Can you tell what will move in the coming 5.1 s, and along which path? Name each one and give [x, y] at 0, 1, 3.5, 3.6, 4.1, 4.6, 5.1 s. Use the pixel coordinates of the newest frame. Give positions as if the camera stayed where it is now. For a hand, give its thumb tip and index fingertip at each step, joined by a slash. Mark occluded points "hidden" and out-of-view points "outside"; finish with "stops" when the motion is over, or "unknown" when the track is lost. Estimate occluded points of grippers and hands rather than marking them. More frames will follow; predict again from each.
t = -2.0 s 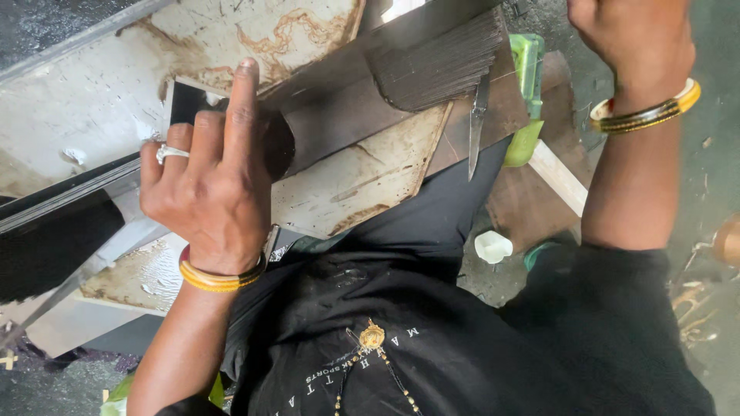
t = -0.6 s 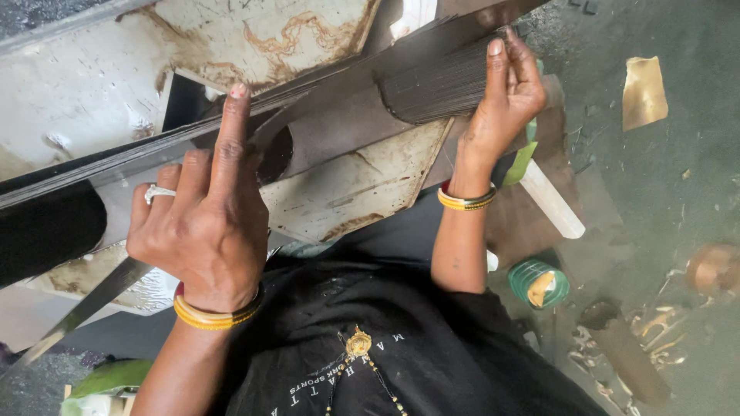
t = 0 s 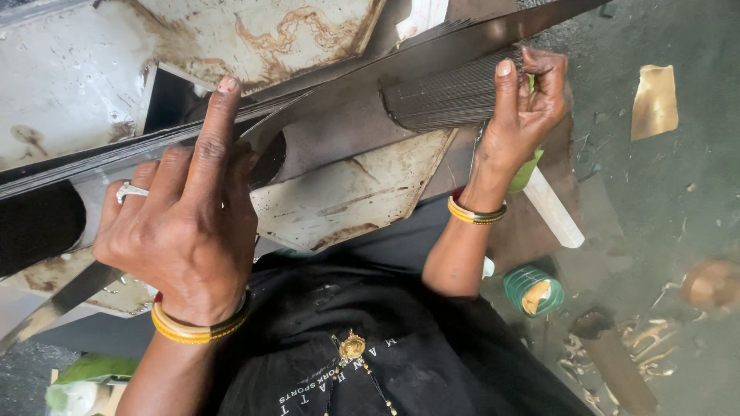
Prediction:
bundle of long dark metal sheets: [202, 134] [200, 137] [221, 157] [265, 120] [216, 146] stops
left hand: [238, 147]/[222, 93] [243, 145]/[233, 81] [194, 192]/[181, 185] [188, 198]/[175, 185] [155, 212]/[123, 206] [159, 205]/[128, 200] [132, 207]/[119, 206]

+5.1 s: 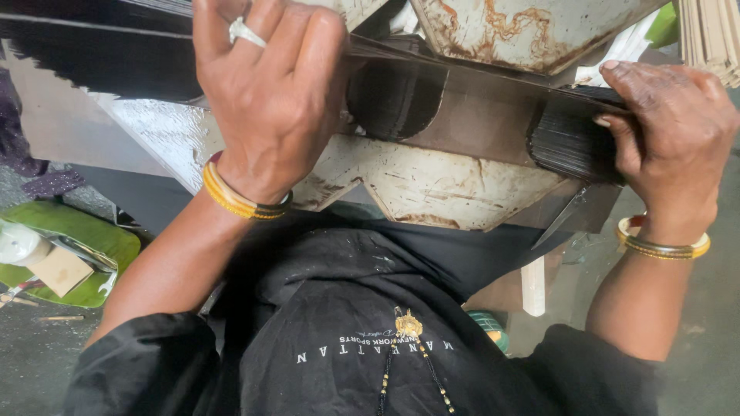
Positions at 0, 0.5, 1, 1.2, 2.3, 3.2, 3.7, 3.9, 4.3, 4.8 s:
bundle of long dark metal sheets: [353, 49] [354, 57] [356, 82] [357, 82] [365, 40] [511, 58] stops
stained notched metal plate: [368, 162] [368, 162] [368, 162] [368, 162] [368, 162] [368, 162] [368, 162] [391, 168] stops
left hand: [314, 51]/[322, 42] [322, 47]/[329, 56] [321, 38]/[343, 33] [320, 36]/[340, 34] [305, 36]/outside [370, 212]/[367, 130] [367, 212]/[365, 132] [373, 207]/[365, 132] stops
right hand: [615, 125]/[624, 90] [603, 106]/[615, 79] [608, 97]/[613, 72] [614, 96]/[612, 72] [557, 104]/[570, 59] [407, 205]/[441, 149] [411, 199]/[437, 142] stops

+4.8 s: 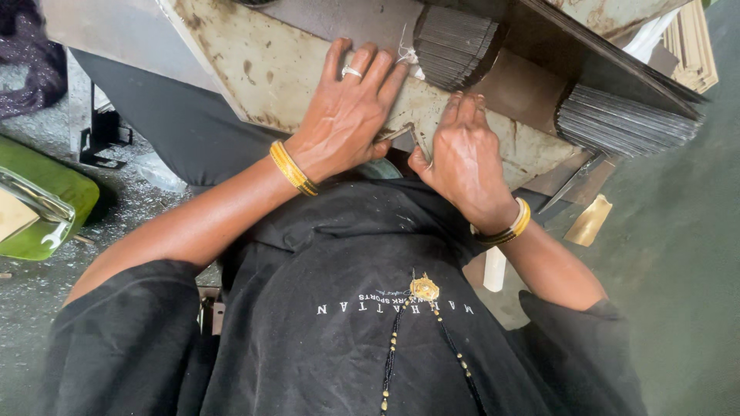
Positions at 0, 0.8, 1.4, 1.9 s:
stained notched metal plate: [416, 106] [415, 103] [415, 107] [408, 135]
left hand: [383, 145]/[400, 58] [383, 143]/[397, 60] [383, 147]/[393, 68] [358, 122]/[382, 119]
right hand: [418, 147]/[462, 94] [419, 145]/[458, 96] [408, 149]/[462, 99] [460, 159]/[482, 158]

